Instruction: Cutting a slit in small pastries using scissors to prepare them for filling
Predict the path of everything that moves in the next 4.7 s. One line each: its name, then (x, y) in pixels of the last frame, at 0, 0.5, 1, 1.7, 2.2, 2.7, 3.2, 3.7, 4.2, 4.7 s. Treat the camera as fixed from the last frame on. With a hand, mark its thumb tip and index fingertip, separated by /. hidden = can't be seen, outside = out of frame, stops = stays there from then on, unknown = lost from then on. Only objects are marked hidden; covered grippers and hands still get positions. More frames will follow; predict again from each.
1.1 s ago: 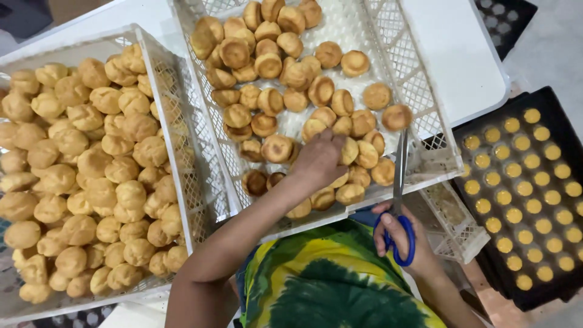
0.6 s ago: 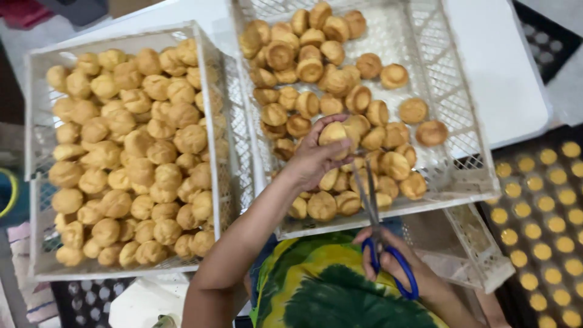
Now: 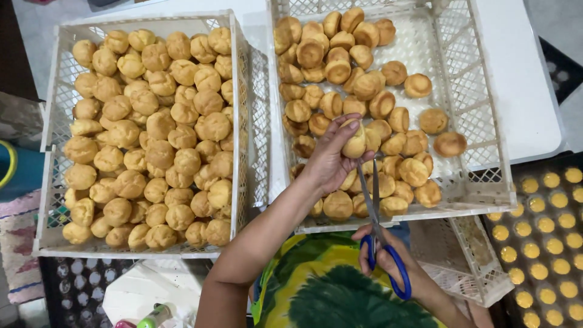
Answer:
blue-handled scissors: (376, 230) (376, 229) (376, 230) (381, 234) (375, 233) (379, 225) (377, 232) (404, 225) (410, 233) (392, 239)
round golden pastry puff: (353, 141) (354, 145) (357, 169) (348, 177) (344, 177) (199, 139) hidden hidden hidden hidden
left hand: (356, 125)/(357, 117) (357, 131)/(358, 123) (357, 158)/(355, 149) (362, 189)/(360, 162) (358, 193)/(358, 156) (210, 141)/(196, 127) (139, 153)/(127, 146) (350, 147)/(362, 129) (391, 139)/(383, 124) (370, 144)/(370, 129)
right hand: (379, 251)/(354, 240) (378, 251)/(354, 240) (373, 249)/(357, 239) (390, 248)/(360, 251) (379, 248)/(360, 253) (382, 240)/(362, 241) (374, 245)/(360, 247) (400, 236)/(380, 234) (404, 250)/(387, 243) (399, 260)/(367, 248)

